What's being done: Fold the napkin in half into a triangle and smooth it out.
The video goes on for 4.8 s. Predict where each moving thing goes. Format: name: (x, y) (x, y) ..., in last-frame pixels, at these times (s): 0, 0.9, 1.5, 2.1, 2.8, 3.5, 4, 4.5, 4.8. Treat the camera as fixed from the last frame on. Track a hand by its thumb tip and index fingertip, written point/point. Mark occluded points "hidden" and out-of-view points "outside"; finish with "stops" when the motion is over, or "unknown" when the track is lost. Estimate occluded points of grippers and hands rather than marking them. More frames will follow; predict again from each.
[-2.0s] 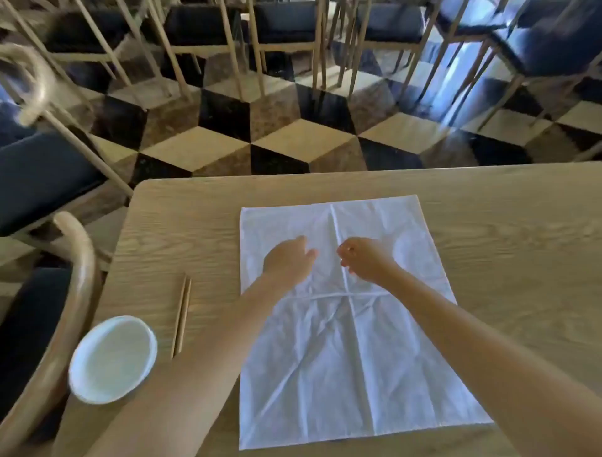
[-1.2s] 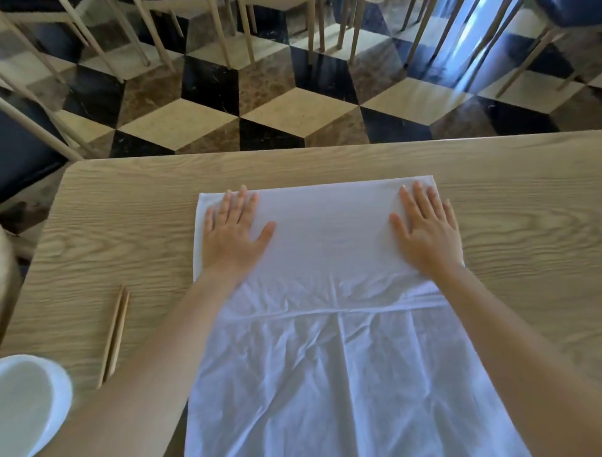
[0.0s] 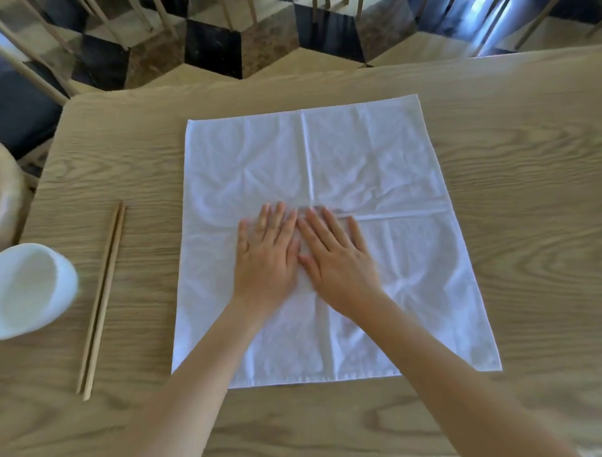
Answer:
white cloth napkin: (320, 231) (320, 231) (320, 231) (301, 240) (282, 202) (269, 201) (253, 184) stops
left hand: (292, 239)/(288, 211) (228, 292)/(216, 257) (351, 347)/(337, 299) (372, 294)/(358, 319) (209, 166)/(213, 164) (186, 170)/(184, 155) (262, 235)/(251, 208) (250, 262)/(235, 236) (240, 317)/(231, 276)
right hand: (301, 252)/(304, 224) (447, 357)/(455, 301) (501, 380)/(473, 350) (413, 239)/(413, 226) (227, 111)/(233, 118) (202, 122)/(205, 126) (212, 141)/(208, 136) (304, 187)/(300, 156) (278, 241)/(284, 219)

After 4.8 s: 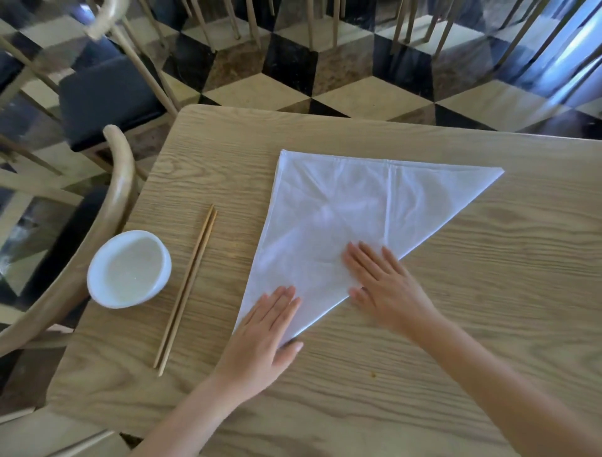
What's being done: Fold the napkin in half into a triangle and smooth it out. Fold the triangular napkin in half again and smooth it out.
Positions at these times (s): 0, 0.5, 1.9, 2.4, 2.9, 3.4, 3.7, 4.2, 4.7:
white cloth napkin: (334, 221) (340, 226) (361, 208) (361, 207) (361, 207) (361, 207) (363, 207) (361, 249) (379, 269)
left hand: (301, 338)/(298, 297) (237, 359)/(253, 341) (279, 159)/(282, 153) (314, 181)/(320, 169) (305, 188)/(301, 158) (288, 253)/(298, 235) (255, 250)/(273, 241) (355, 364)/(363, 366) (354, 335)/(360, 313)
right hand: (350, 277)/(352, 255) (363, 286)/(366, 259) (381, 263)/(382, 274) (360, 256)/(370, 249) (346, 279)/(359, 254) (381, 291)/(371, 264) (397, 291)/(379, 282) (447, 279)/(444, 277) (392, 317)/(391, 295)

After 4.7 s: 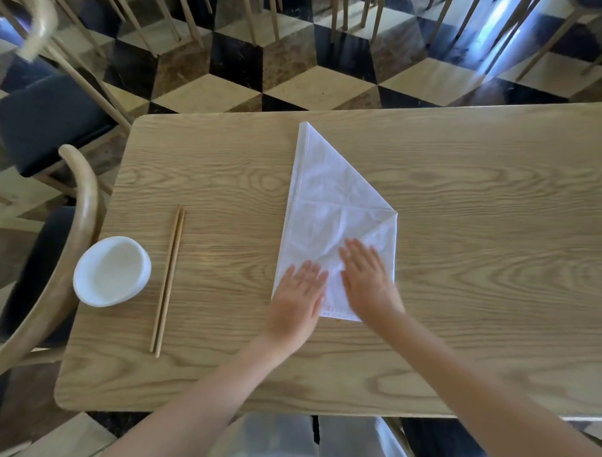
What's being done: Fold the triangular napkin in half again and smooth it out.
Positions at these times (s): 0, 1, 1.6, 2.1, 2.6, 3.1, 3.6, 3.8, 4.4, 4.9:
white cloth napkin: (332, 236) (332, 236) (334, 240) (337, 252) (337, 258) stops
left hand: (318, 291)/(321, 273) (347, 265)/(351, 244) (361, 184)/(363, 176) (327, 188)/(328, 189) (321, 213)/(327, 207) (283, 274)/(304, 255) (285, 286)/(286, 272) (275, 294)/(280, 278) (283, 305)/(283, 298) (283, 307)/(288, 296)
right hand: (346, 271)/(345, 255) (372, 240)/(381, 227) (378, 233)/(400, 217) (385, 228)/(396, 213) (384, 229)/(397, 211) (383, 229)/(397, 211) (386, 230)/(397, 209) (373, 253)/(380, 224) (313, 308)/(310, 293) (336, 312)/(318, 303)

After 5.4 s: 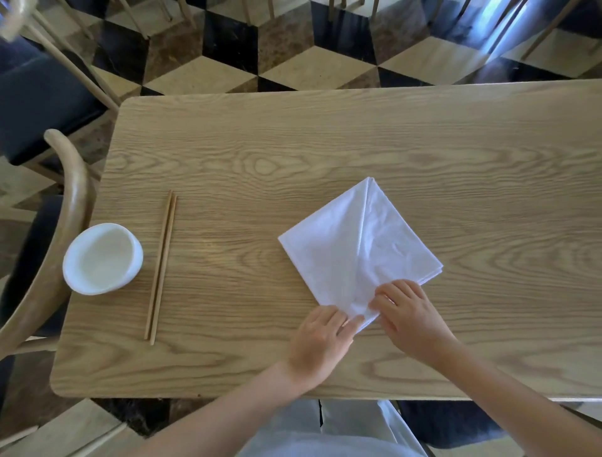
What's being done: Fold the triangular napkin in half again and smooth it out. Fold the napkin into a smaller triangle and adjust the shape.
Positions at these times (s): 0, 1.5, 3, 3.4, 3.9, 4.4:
white cloth napkin: (360, 253) (362, 255) (366, 244) (378, 220) (393, 275) (355, 232)
left hand: (347, 336)/(357, 321) (288, 242)/(289, 215) (360, 287)/(358, 288) (390, 206)/(392, 197) (409, 177)/(413, 173) (347, 169)/(352, 157)
right hand: (388, 308)/(377, 306) (356, 313)/(352, 283) (371, 297)/(370, 289) (408, 209)/(405, 206) (404, 185)/(408, 184) (359, 158)/(360, 161)

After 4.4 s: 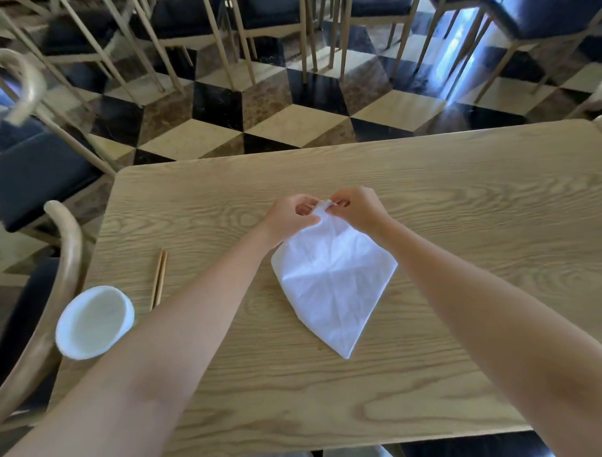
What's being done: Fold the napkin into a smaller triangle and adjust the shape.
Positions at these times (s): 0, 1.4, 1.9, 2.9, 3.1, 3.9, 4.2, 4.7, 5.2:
white cloth napkin: (334, 275) (322, 274) (321, 294) (327, 304) (328, 304) (327, 304) (326, 302) (332, 301) (352, 299)
left hand: (319, 220)/(323, 209) (257, 269)/(260, 267) (283, 305)/(284, 302) (335, 347)/(317, 340) (331, 351)/(318, 343) (291, 311)/(256, 312) (283, 309)/(275, 306) (282, 291)/(275, 276) (347, 277)/(349, 273)
right hand: (329, 209)/(331, 211) (315, 209)/(322, 212) (335, 300)/(332, 303) (351, 347)/(340, 340) (346, 348)/(340, 339) (353, 360)/(341, 339) (347, 354)/(340, 339) (341, 356)/(340, 348) (353, 359)/(353, 356)

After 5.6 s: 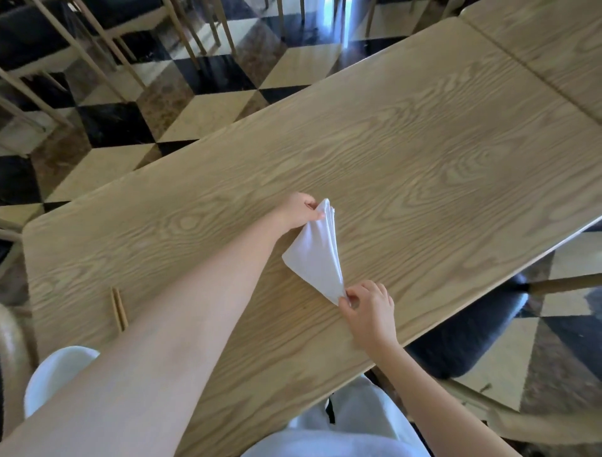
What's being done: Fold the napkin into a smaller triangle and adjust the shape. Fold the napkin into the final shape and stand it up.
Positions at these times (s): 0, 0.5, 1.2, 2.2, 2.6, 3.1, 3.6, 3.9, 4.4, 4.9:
white cloth napkin: (316, 253) (319, 258) (301, 265) (269, 273) (268, 274) (271, 273) (270, 271) (260, 266) (267, 294) (259, 302)
left hand: (324, 216)/(314, 214) (337, 221)/(338, 204) (272, 231)/(276, 229) (221, 277)/(226, 280) (272, 269)/(274, 249) (276, 288)/(272, 263) (281, 295)/(275, 266) (262, 273)/(257, 256) (251, 269)/(252, 276) (255, 279)/(245, 294)
right hand: (346, 297)/(346, 303) (342, 314)/(345, 316) (353, 267)/(353, 265) (294, 238)/(294, 237) (291, 239)/(283, 241) (295, 262)/(280, 244) (287, 281)/(279, 260) (271, 256)/(274, 256) (253, 257)/(244, 255) (262, 261)/(256, 267)

